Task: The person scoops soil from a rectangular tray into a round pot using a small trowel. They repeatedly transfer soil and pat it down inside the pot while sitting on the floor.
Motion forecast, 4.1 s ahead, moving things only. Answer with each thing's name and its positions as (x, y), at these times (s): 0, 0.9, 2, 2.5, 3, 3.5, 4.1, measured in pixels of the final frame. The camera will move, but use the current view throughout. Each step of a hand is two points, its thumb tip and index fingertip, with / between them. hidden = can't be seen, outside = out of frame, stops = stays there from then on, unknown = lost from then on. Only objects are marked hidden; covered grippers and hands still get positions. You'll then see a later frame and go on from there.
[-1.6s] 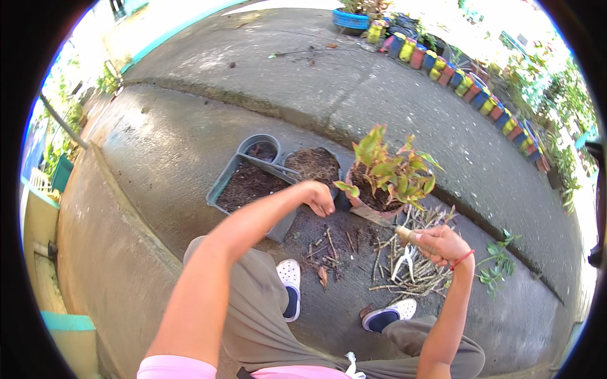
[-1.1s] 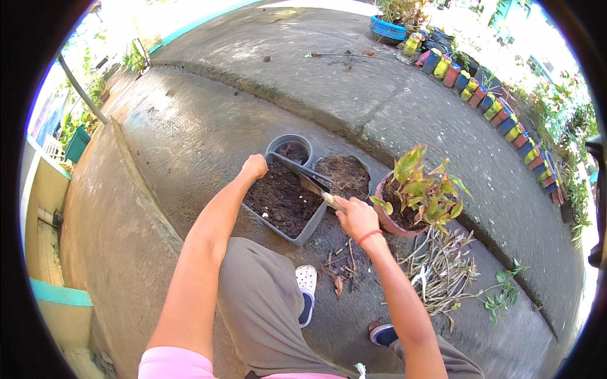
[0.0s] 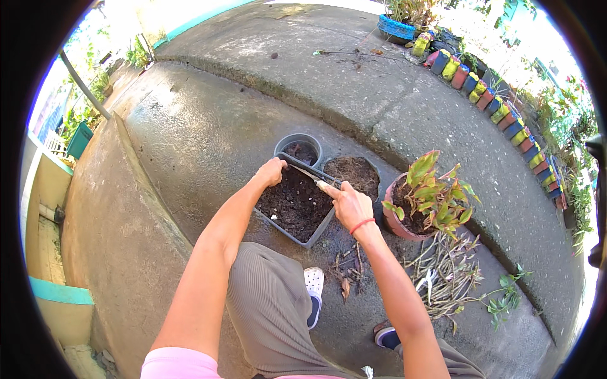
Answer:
small trowel with wooden handle: (317, 181) (337, 198) (314, 208) (351, 221) (418, 257) (421, 229) (418, 245)
left hand: (278, 175)/(285, 166) (283, 181)/(288, 177) (282, 185)/(283, 179) (309, 171)/(307, 177) (381, 222)/(381, 220) (387, 213)/(387, 203) (386, 226)/(390, 210)
right hand: (340, 199)/(325, 187) (354, 210)/(356, 199) (333, 223)/(330, 215) (370, 243)/(367, 232) (432, 279)/(429, 270) (425, 253)/(425, 236) (422, 268)/(423, 253)

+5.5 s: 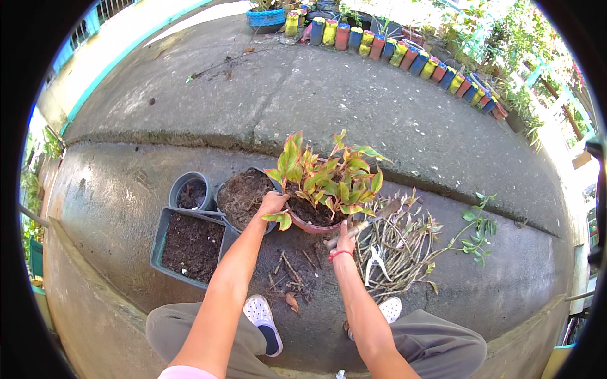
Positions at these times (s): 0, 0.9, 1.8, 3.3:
small trowel with wooden handle: (358, 227) (370, 238) (383, 191) (345, 239)
left hand: (288, 197)/(285, 200) (296, 207)/(293, 211) (314, 225)/(313, 229) (324, 219)/(319, 204)
right hand: (344, 222)/(351, 225) (354, 243)/(359, 234) (363, 211)/(367, 204) (352, 263)/(361, 247)

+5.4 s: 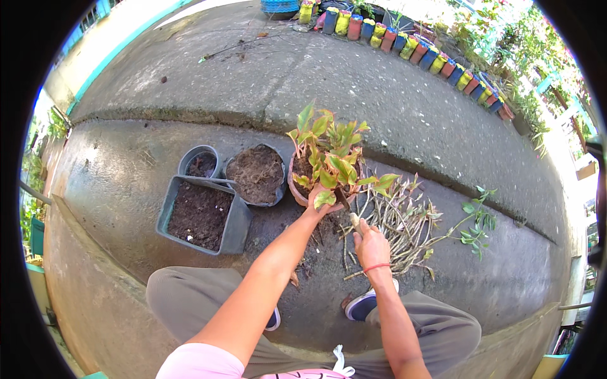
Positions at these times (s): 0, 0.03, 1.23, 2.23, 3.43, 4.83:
small trowel with wooden handle: (350, 211) (350, 212) (224, 214) (217, 214) (343, 204) (334, 203)
left hand: (331, 192)/(333, 184) (332, 193)/(334, 187) (184, 203)/(190, 199) (185, 182)/(186, 174) (308, 196)/(313, 181) (294, 193)/(300, 183)
right hand: (357, 234)/(364, 220) (357, 235)/(364, 221) (230, 215)/(236, 214) (234, 225)/(233, 215) (351, 226)/(348, 206) (348, 223)/(341, 204)

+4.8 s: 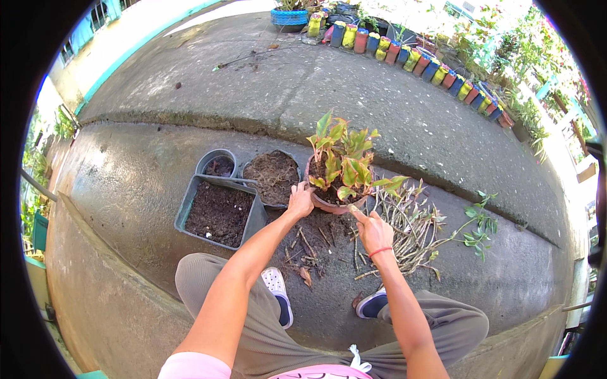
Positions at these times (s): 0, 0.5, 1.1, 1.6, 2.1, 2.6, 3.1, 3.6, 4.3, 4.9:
small trowel with wooden handle: (349, 206) (353, 218) (356, 221) (351, 241) (379, 227) (358, 234) (340, 234) (376, 248) (317, 231) (288, 185)
left hand: (309, 199)/(314, 190) (318, 202)/(321, 195) (326, 203)/(324, 199) (315, 198)/(301, 195) (318, 198)/(308, 199) (309, 192)/(309, 180) (314, 195)/(309, 187) (318, 197)/(309, 200) (224, 155)/(223, 156) (204, 185)/(202, 186)
right hand: (361, 224)/(355, 207) (366, 241)/(363, 227) (367, 246)/(363, 234) (362, 267)/(365, 255) (365, 237)/(364, 241) (338, 249)/(339, 252) (340, 253)/(340, 262) (355, 262)/(358, 265) (315, 251)/(313, 254) (287, 214)/(290, 211)

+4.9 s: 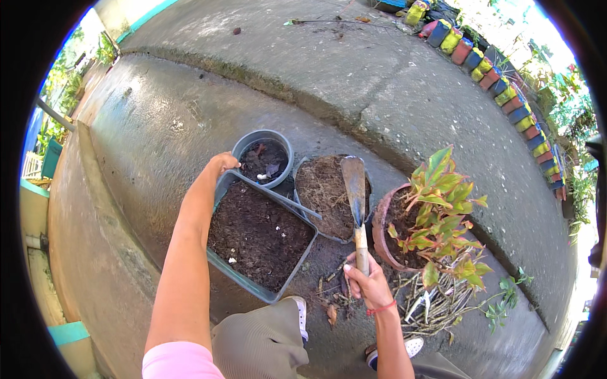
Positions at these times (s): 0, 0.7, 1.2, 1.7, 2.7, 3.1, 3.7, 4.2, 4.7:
small trowel with wooden handle: (359, 226) (410, 314) (464, 303) (440, 255) (456, 219) (456, 204) (409, 288) (358, 305) (393, 329)
pink pot with leafy plant: (412, 228) (412, 228) (412, 228) (412, 228) (418, 205) (419, 194) stops
small round gray plastic pot: (263, 159) (282, 124) (385, 315) (382, 313) (382, 313) (382, 313) (380, 306) (397, 259) (383, 258)
small white piece of debris: (262, 176) (270, 152) (366, 320) (369, 319) (369, 319) (369, 319) (366, 316) (389, 277) (380, 275)
left hand: (240, 163)/(237, 163) (228, 117)/(239, 99) (367, 292)/(373, 281) (379, 263)/(366, 246) (390, 221)/(383, 211) (399, 210)/(386, 199) (353, 284)/(355, 277) (363, 248)/(363, 241) (357, 258)/(357, 249)
right hand: (346, 268)/(350, 261) (400, 342)/(405, 340) (442, 306)/(439, 306) (429, 261)/(429, 256) (432, 224)/(432, 219) (443, 212)/(439, 210) (407, 306)/(413, 300) (361, 321)/(370, 310) (397, 347)/(403, 335)

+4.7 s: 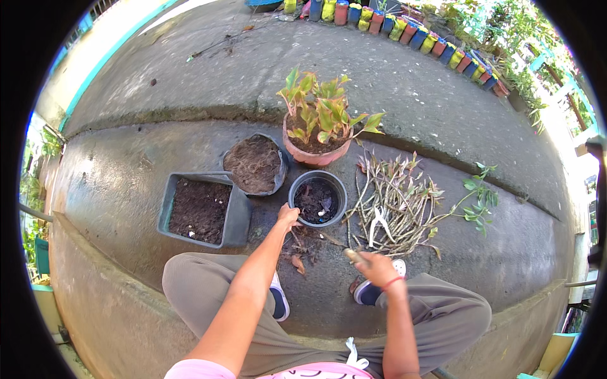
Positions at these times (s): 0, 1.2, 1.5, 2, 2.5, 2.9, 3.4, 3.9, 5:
small trowel with wooden handle: (345, 249) (350, 215) (345, 214) (349, 213) (347, 213) (337, 212) (355, 212) (346, 214) (331, 203)
small white piece of debris: (322, 213) (323, 217) (323, 217) (310, 215) (297, 212) hidden hidden hidden hidden
left hand: (300, 210)/(299, 203) (312, 207)/(311, 205) (286, 216)/(281, 212) (324, 214)/(321, 215) (293, 216)/(293, 211) (304, 207)/(304, 193) (312, 200)/(316, 189) (314, 195)/(314, 194) (276, 201)/(272, 199)
right hand: (357, 264)/(361, 253) (358, 232)/(364, 226) (355, 231)/(361, 224) (358, 232)/(364, 224) (357, 230)/(362, 221) (349, 227)/(352, 217) (368, 232)/(371, 222) (360, 229)/(361, 223) (344, 211)/(343, 210)

